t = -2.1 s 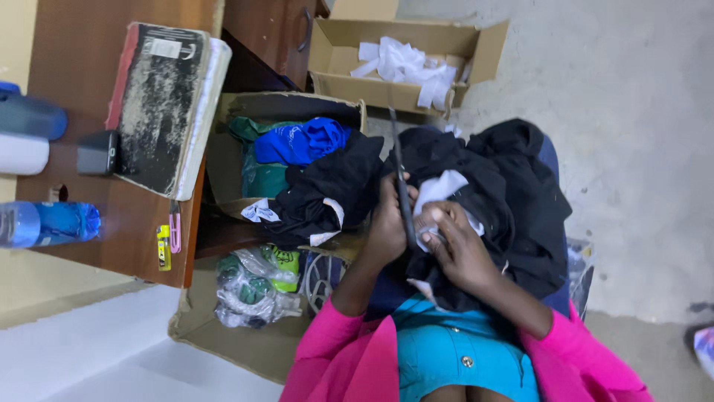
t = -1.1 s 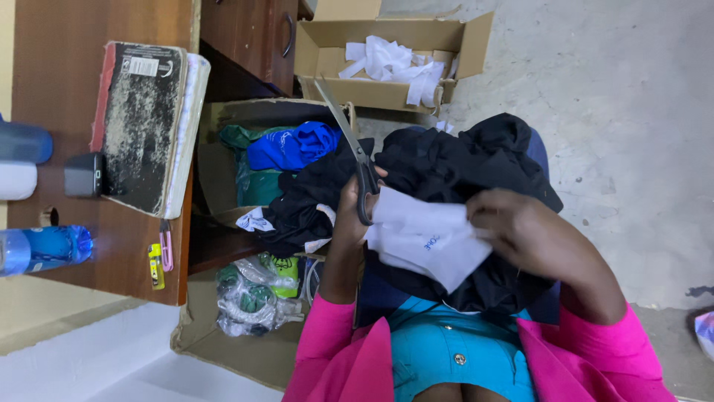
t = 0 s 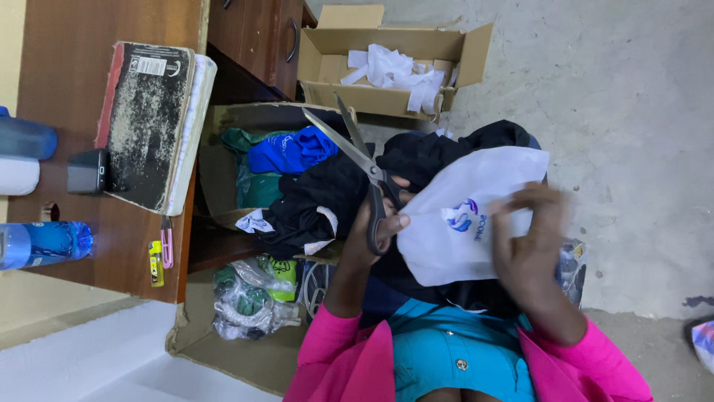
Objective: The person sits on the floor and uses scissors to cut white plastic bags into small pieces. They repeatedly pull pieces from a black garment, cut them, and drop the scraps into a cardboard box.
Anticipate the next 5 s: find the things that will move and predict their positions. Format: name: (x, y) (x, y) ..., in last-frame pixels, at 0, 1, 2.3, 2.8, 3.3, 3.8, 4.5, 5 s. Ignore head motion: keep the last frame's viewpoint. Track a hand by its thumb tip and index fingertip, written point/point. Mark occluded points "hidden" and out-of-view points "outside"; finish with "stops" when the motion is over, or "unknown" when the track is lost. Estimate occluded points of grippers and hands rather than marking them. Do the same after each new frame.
black-handled scissors: (374, 171) (406, 301) (433, 253) (437, 245) (431, 250) (417, 276) (430, 270) (436, 271)
black shirt with reflective strip: (446, 179) (442, 196) (444, 187) (440, 181) (448, 184) (452, 189) (444, 194) (444, 191)
white backing sheet: (469, 216) (495, 179) (504, 203) (495, 209) (495, 227) (513, 211) (498, 238) (494, 253)
left hand: (411, 224)/(409, 187) (389, 341)/(395, 324) (425, 282)/(423, 260) (433, 287)/(427, 256) (405, 288)/(408, 268) (403, 312)/(411, 283) (413, 318)/(413, 280) (426, 316)/(416, 297)
right hand: (492, 213)/(519, 203) (497, 194)/(492, 184) (487, 230)/(487, 230) (473, 230)/(477, 236) (502, 223)/(494, 216) (506, 222)/(505, 228) (486, 261)/(484, 256) (478, 285)/(486, 290)

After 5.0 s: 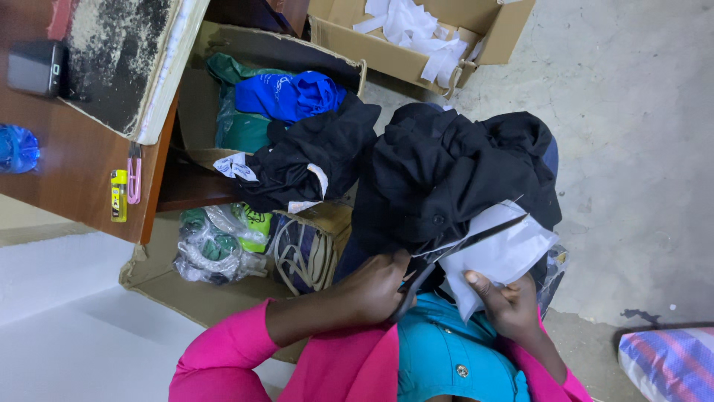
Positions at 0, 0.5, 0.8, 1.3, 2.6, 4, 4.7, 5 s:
black-handled scissors: (432, 260) (422, 261) (414, 261) (420, 264) (421, 254) (428, 228) (410, 279) (394, 272)
black shirt with reflective strip: (457, 179) (466, 184) (480, 178) (464, 183) (459, 180) (485, 162) (501, 166) (502, 166)
white backing sheet: (494, 252) (492, 270) (532, 247) (497, 250) (474, 275) (475, 279) (500, 273) (502, 278)
left hand: (413, 303)/(405, 282) (378, 282)/(399, 248) (373, 284)/(399, 243) (394, 305)/(403, 272) (395, 288)/(398, 259) (430, 266)/(426, 228) (388, 301)/(400, 280) (357, 303)/(377, 281)
right hand: (471, 282)/(478, 288) (478, 260)/(476, 258) (531, 253)/(529, 247) (493, 267)/(486, 257) (467, 278)/(457, 275) (449, 274)/(453, 264) (481, 264)/(485, 262) (486, 270)/(488, 269)

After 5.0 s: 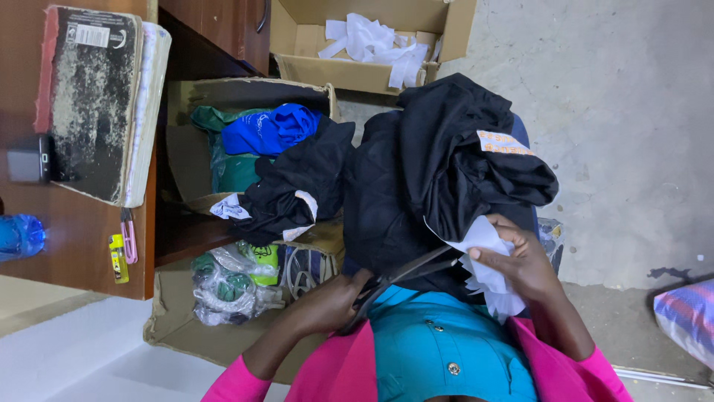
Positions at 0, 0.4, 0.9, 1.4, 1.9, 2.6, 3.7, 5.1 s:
black-handled scissors: (387, 279) (389, 286) (412, 265) (411, 262) (409, 231) (213, 152) (409, 167) (441, 187)
black shirt with reflective strip: (469, 156) (469, 156) (464, 155) (461, 156) (455, 155) (348, 137) (266, 217) (266, 217)
white backing sheet: (489, 264) (485, 267) (466, 270) (446, 268) (454, 283) (517, 258) (406, 39) hidden
black shirt with embroidered logo: (377, 207) (377, 207) (377, 207) (377, 207) (377, 207) (377, 207) (377, 207) (436, 207)
left hand: (357, 316)/(373, 291) (357, 318)/(371, 298) (380, 306)/(385, 283) (386, 303)/(385, 286) (401, 271)/(395, 243) (278, 174)/(255, 161) (426, 197)/(420, 191) (467, 232)/(452, 200)
right hand: (471, 259)/(474, 257) (473, 264)/(470, 253) (449, 266)/(454, 264) (429, 272)/(432, 269) (441, 283)/(442, 276) (521, 243)/(520, 233) (420, 23)/(428, 25) (525, 154)/(511, 143)

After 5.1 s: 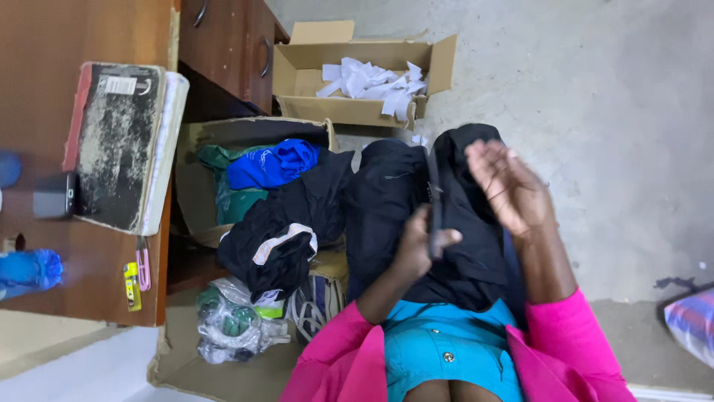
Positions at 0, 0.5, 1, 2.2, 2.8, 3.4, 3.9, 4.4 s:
black-handled scissors: (434, 201) (498, 254) (505, 256) (334, 174) (428, 208) (379, 190) (392, 200) (441, 186)
black shirt with embroidered logo: (430, 218) (439, 216) (433, 213) (427, 184) (413, 186) (417, 197) (434, 193) (428, 182)
white backing sheet: hidden hidden hidden (522, 191) (478, 179) (454, 189) (479, 199) (481, 187)
left hand: (462, 241)/(445, 213) (483, 312)/(494, 274) (486, 309)/(505, 275) (345, 205)/(336, 192) (452, 244)/(445, 231) (428, 227)/(405, 202) (429, 249)/(426, 226) (464, 232)/(459, 210)
right hand: (505, 164)/(492, 156) (500, 198)/(482, 206) (488, 190)/(501, 193) (605, 163)/(601, 179) (514, 197)/(524, 188) (479, 271)/(521, 232) (494, 212)/(502, 231) (489, 235)/(485, 260)

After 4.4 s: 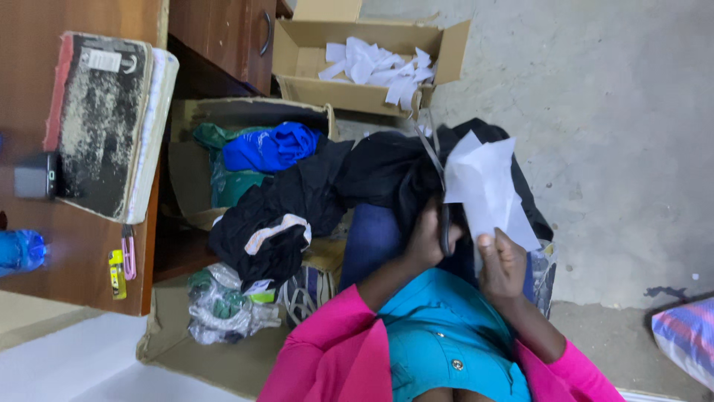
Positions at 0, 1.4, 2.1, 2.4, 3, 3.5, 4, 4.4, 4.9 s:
black-handled scissors: (443, 184) (442, 243) (455, 238) (456, 231) (442, 225) (425, 245) (439, 259) (447, 254) (448, 248)
black shirt with embroidered logo: (430, 184) (429, 175) (421, 174) (420, 174) (419, 172) (429, 174) (437, 178) (435, 176) (432, 173)
white backing sheet: (485, 190) (483, 153) (485, 176) (486, 179) (484, 179) (496, 206) (534, 200) (518, 215) (509, 227)
left hand: (463, 233)/(459, 211) (440, 300)/(434, 277) (453, 284)/(444, 266) (457, 279)/(446, 260) (436, 267)/(431, 250) (391, 257)/(401, 234) (417, 303)/(427, 272) (419, 300)/(424, 269) (436, 296)/(433, 276)
right hand: (488, 241)/(482, 265) (491, 179)/(481, 194) (485, 218)/(476, 230) (480, 221)/(477, 239) (488, 211)/(484, 228) (473, 221)/(486, 237) (514, 222)/(510, 214) (492, 245)/(492, 234) (472, 261)/(476, 251)

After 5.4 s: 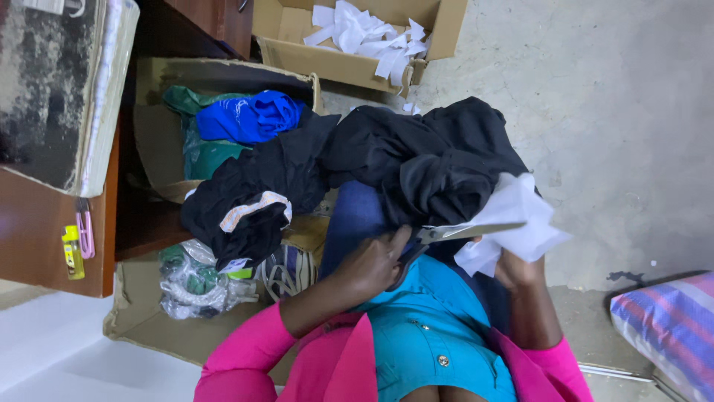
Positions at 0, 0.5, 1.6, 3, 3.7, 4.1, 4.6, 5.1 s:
black-handled scissors: (430, 234) (417, 242) (422, 246) (425, 152) (407, 139) (401, 131) (371, 138) (447, 223)
black shirt with embroidered logo: (426, 156) (431, 157) (428, 156) (408, 150) (416, 140) (428, 149) (433, 168) (425, 181)
white backing sheet: (508, 223) (531, 218) (478, 229) (511, 159) (407, 7) (393, 30) stops
left hand: (400, 270)/(411, 240) (381, 267)/(400, 230) (399, 296)/(402, 262) (441, 180)/(439, 160) (425, 167)/(432, 161) (434, 176)/(425, 146) (416, 209)/(412, 170) (452, 301)/(468, 253)
right hand: (488, 250)/(484, 229) (525, 241)/(512, 234) (455, 250)/(458, 239) (489, 156)/(495, 133) outside (495, 79)/(492, 111) (456, 201)/(451, 199) (431, 192)/(434, 200)

